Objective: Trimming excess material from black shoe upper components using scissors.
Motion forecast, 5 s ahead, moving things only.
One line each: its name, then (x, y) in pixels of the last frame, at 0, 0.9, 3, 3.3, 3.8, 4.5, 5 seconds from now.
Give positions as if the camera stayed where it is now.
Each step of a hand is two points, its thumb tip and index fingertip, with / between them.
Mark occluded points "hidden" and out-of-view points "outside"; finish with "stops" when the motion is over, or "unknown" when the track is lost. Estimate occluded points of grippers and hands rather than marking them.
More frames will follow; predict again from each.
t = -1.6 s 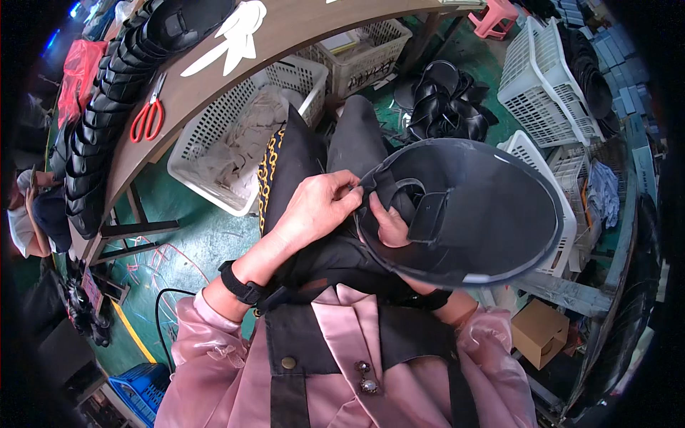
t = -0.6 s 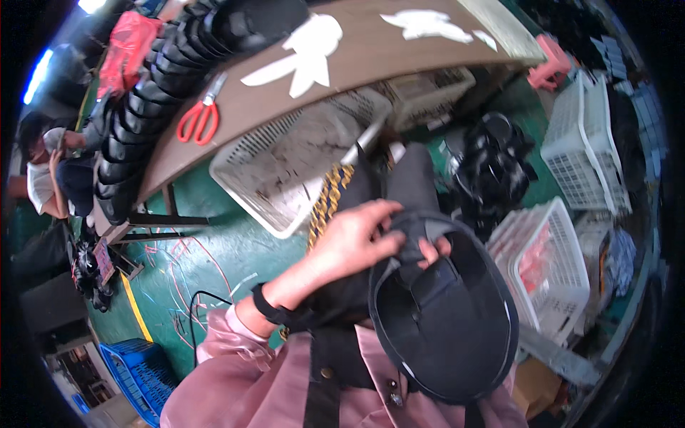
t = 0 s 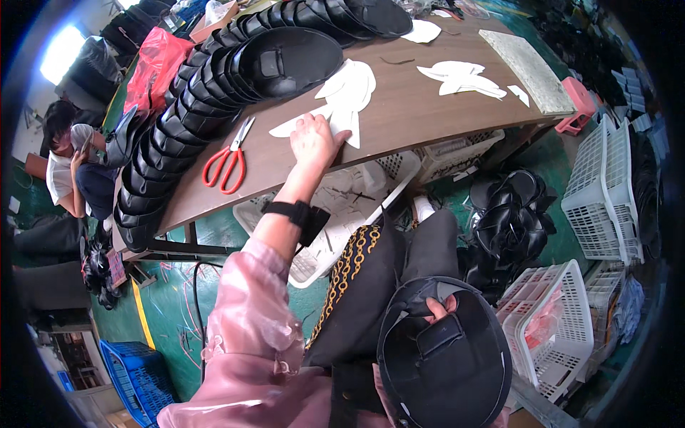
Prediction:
black shoe upper: (444, 353) (457, 333) (411, 391) (408, 391) (404, 404) (402, 399) (391, 385)
white heel stiffener piece: hidden hidden (390, 320) (383, 322) (386, 331) (381, 335) (383, 328)
left hand: (342, 132)/(323, 127) (321, 101)/(318, 104) (385, 313)/(380, 288) (378, 329)/(363, 326) (376, 339)/(366, 325) (392, 332)/(382, 320) (392, 331)/(377, 320)

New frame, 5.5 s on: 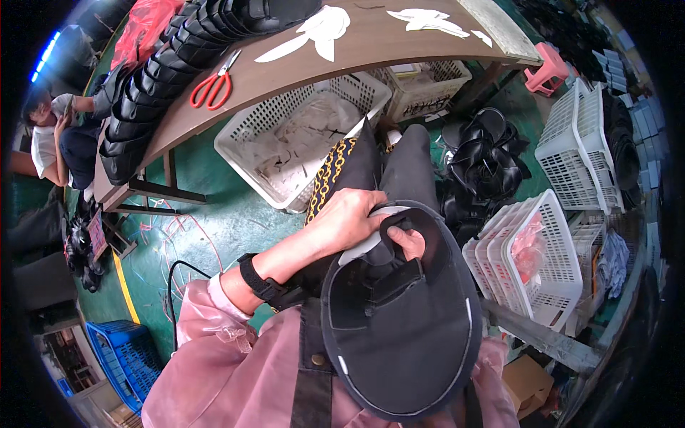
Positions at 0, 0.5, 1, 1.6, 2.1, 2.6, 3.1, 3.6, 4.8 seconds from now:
black shoe upper: (400, 310) (410, 313) (414, 282) (412, 46) outside (242, 3) (292, 3) stops
white heel stiffener piece: (364, 242) (381, 245) hidden hidden hidden hidden hidden hidden hidden
bundle of black shoe uppers: (462, 212) (462, 212) (462, 212) (462, 212) (462, 212) (462, 212) (451, 213) (447, 215) (444, 224)
blue tie string: hidden hidden hidden hidden hidden (403, 233) (413, 230) (422, 229) hidden
stack of white baskets with red bag: (524, 255) (524, 255) (524, 255) (524, 255) (524, 255) (524, 255) (524, 255) (524, 255) (540, 265)
left hand: (385, 216)/(381, 207) (384, 232)/(380, 223) (394, 210)/(393, 198) (330, 65)/(345, 55) (208, 18)/(205, 19) (198, 28)/(208, 18) (261, 76)/(281, 63) (275, 167)/(289, 143) (293, 162)/(312, 136)
right hand: (385, 231)/(380, 216) (396, 217)/(397, 213) (414, 206)/(413, 195) (439, 139)/(431, 135) (437, 254)/(434, 254) (425, 242)/(432, 246) (400, 229)/(430, 231) (425, 236)/(433, 227) (520, 249)/(519, 245)

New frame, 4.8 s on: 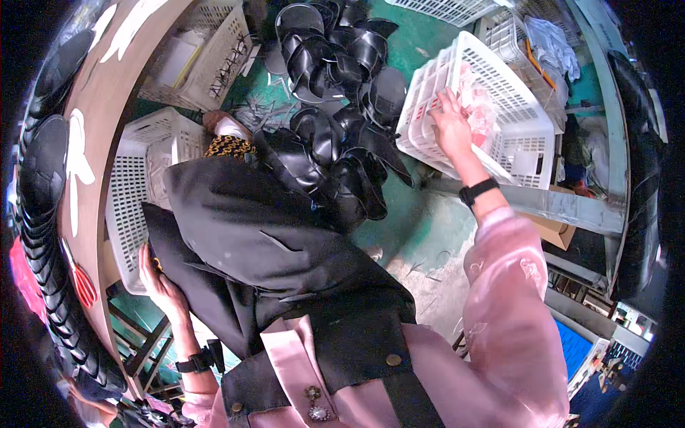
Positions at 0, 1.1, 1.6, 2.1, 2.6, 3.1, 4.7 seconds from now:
bundle of black shoe uppers: (334, 163) (337, 153) (314, 143) (215, 217) (251, 249) (232, 280) (198, 403)
blue tie string: hidden (318, 211) hidden hidden hidden (216, 278) (153, 325)
left hand: (159, 277)/(146, 247) (159, 309)/(142, 285) (157, 305)/(141, 284) (129, 257)/(122, 221) (123, 291)/(123, 266) (145, 242)/(121, 221) (167, 350)/(130, 343)
right hand: (438, 119)/(433, 115) (362, 171)/(364, 165) (362, 77)/(376, 80) outside (244, 359)/(239, 345) (258, 357)/(248, 339) (95, 389)/(164, 273)

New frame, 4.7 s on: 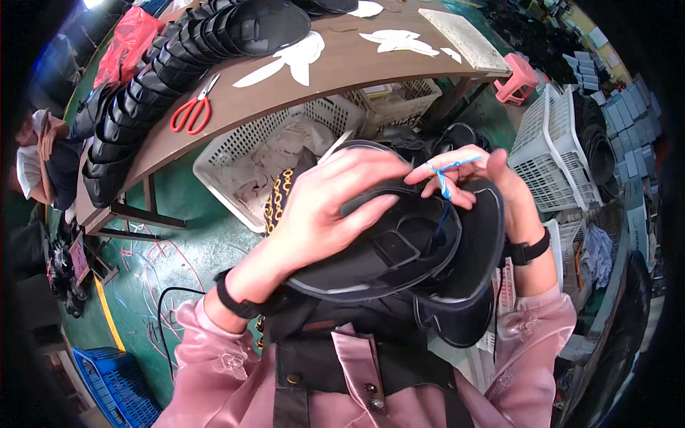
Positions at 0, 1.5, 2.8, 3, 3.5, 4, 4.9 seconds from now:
bundle of black shoe uppers: (401, 241) (372, 254) (373, 256) (376, 251) (459, 216) (421, 224) (473, 228)
blue tie string: (444, 180) (371, 200) (316, 179) (323, 176) (354, 118) (332, 159) (443, 162)
left hand: (387, 202)/(402, 168) (342, 180)/(338, 190) (238, 172)/(247, 176) (254, 162)/(264, 169) (294, 45)/(300, 56) (289, 111)/(294, 122) (535, 124)/(520, 135)
right hand: (513, 156)/(414, 176) (380, 194)/(372, 200) (384, 220)/(375, 224) (388, 219)/(379, 223) (538, 199)/(531, 193) (441, 268)/(438, 269) (567, 252)/(567, 242)

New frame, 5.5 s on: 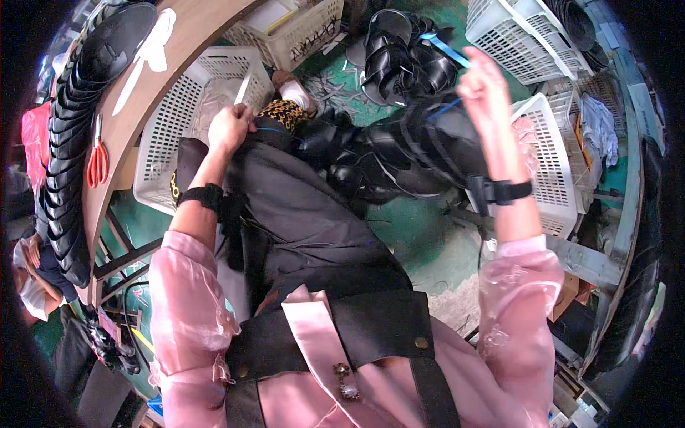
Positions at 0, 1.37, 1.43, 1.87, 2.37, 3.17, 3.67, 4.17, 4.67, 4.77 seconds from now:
bundle of black shoe uppers: (396, 150) (353, 150) stops
blue tie string: (444, 51) (355, 229) (290, 226) (169, 243) (163, 320) stops
small nested stack of black shoe uppers: hidden hidden hidden hidden hidden (393, 115) (409, 133) (398, 169) (417, 150) (425, 148)
left hand: (251, 106)/(250, 115) (288, 255)/(285, 270) (211, 253)/(236, 277) (131, 371)/(136, 362) (169, 353)/(169, 354) (211, 322)/(214, 321) (207, 304)/(208, 299) (221, 308)/(222, 303) (215, 299)/(218, 295) (213, 299)/(217, 295)
right hand: (478, 66)/(471, 50) (435, 170)/(416, 166) (415, 168)/(395, 168) (363, 150)/(353, 148) (448, 144)/(443, 138) (380, 110)/(394, 114) (396, 142)/(409, 137) (402, 177)/(407, 173) (402, 163)/(412, 160) (403, 161)/(416, 159)

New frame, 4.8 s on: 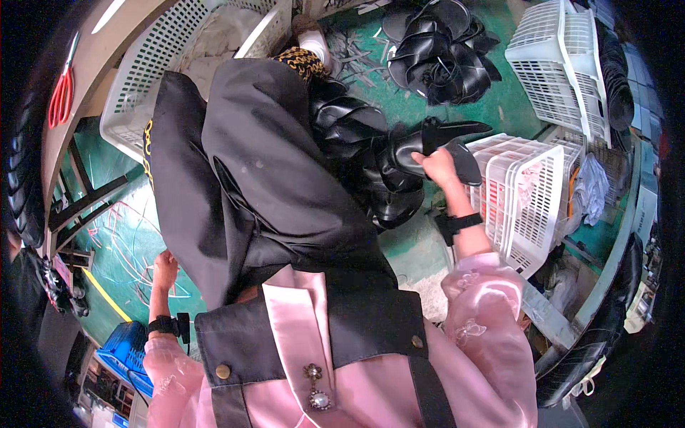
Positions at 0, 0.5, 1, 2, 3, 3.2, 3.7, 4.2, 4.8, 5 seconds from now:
small nested stack of black shoe uppers: (437, 150) (454, 132) (385, 172) (350, 160) (143, 245) (113, 246) (287, 249) (283, 254) (278, 179) (278, 179)
black shoe upper: hidden hidden hidden hidden hidden (272, 242) (328, 243) (312, 249) (309, 333) (288, 348)
left hand: (171, 262)/(175, 257) (185, 269)/(187, 264) (189, 269)/(190, 264) (256, 182)/(242, 128) (146, 264)/(133, 207) (110, 249)/(117, 205) (192, 260)/(168, 234) (204, 226)/(196, 192) (187, 246)/(164, 225) (140, 235)/(127, 213)
right hand: (411, 155)/(423, 156) (417, 131)/(428, 142) (360, 191)/(365, 181) (310, 226)/(331, 147) (226, 299)/(195, 191) (316, 316)/(283, 197) (261, 275)/(236, 252) (413, 259)/(446, 231) (451, 380)/(481, 367) (475, 395)/(489, 364)

